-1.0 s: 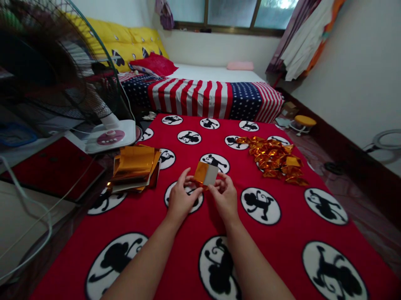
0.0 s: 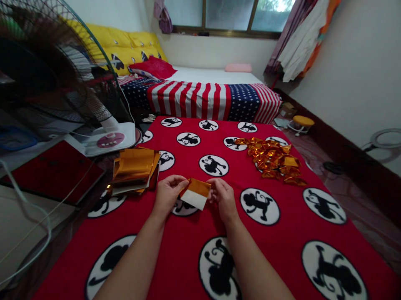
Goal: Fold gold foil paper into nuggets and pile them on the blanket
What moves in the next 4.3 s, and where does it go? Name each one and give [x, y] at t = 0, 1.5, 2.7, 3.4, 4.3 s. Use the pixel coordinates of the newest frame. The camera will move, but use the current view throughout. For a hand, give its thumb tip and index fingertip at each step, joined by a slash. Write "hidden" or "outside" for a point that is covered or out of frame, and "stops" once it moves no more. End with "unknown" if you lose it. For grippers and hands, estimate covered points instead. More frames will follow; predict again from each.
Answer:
left hand: [189, 181]/[186, 181] [193, 197]/[198, 197] [197, 208]/[196, 206] stops
right hand: [213, 182]/[208, 185] [207, 204]/[198, 203] [202, 203]/[200, 204] [201, 205]/[198, 203] [201, 200]/[202, 201]

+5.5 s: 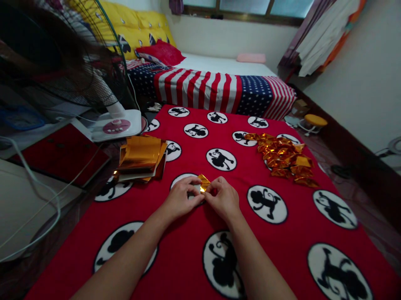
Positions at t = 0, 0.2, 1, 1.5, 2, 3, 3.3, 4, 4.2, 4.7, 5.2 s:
left hand: [202, 195]/[201, 199] [203, 197]/[201, 200] [202, 199]/[205, 194] [203, 198]/[205, 195] [203, 193]/[205, 193] [199, 194]/[207, 193] [199, 195]/[208, 193] [195, 197]/[209, 193] [199, 199]/[210, 194] [196, 201]/[213, 192] [200, 197]/[211, 189]
right hand: [205, 192]/[208, 194] [205, 192]/[208, 193] [210, 194]/[210, 193] [214, 192]/[213, 189] [208, 193]/[213, 194] [213, 194]/[217, 191] [213, 194]/[217, 194] [215, 185]/[219, 185] [215, 186]/[218, 186] [219, 196]/[214, 191] [215, 203]/[212, 195]

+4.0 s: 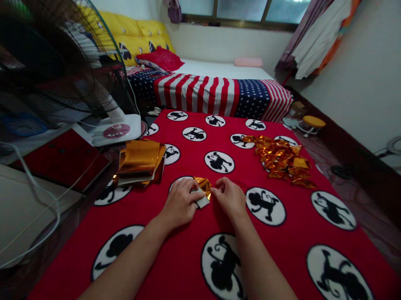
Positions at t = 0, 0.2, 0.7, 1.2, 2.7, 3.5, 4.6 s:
left hand: [194, 200]/[207, 196] [197, 202]/[208, 196] [194, 204]/[210, 194] [198, 200]/[208, 191] [200, 197]/[201, 199] [201, 196]/[205, 196] [204, 196]/[207, 194]
right hand: [213, 188]/[217, 187] [213, 189]/[216, 189] [217, 198]/[212, 194] [213, 205]/[209, 197] [209, 196]/[210, 199] [208, 195]/[210, 199] [217, 198]/[214, 195]

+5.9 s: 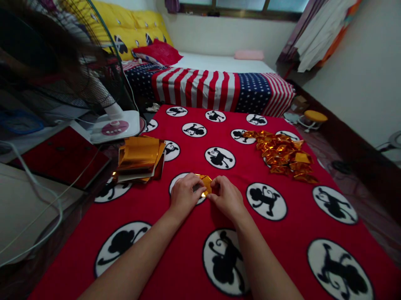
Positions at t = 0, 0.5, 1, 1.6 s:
left hand: [205, 187]/[204, 188] [196, 180]/[204, 181] [191, 182]/[203, 184] [193, 190]/[201, 190]

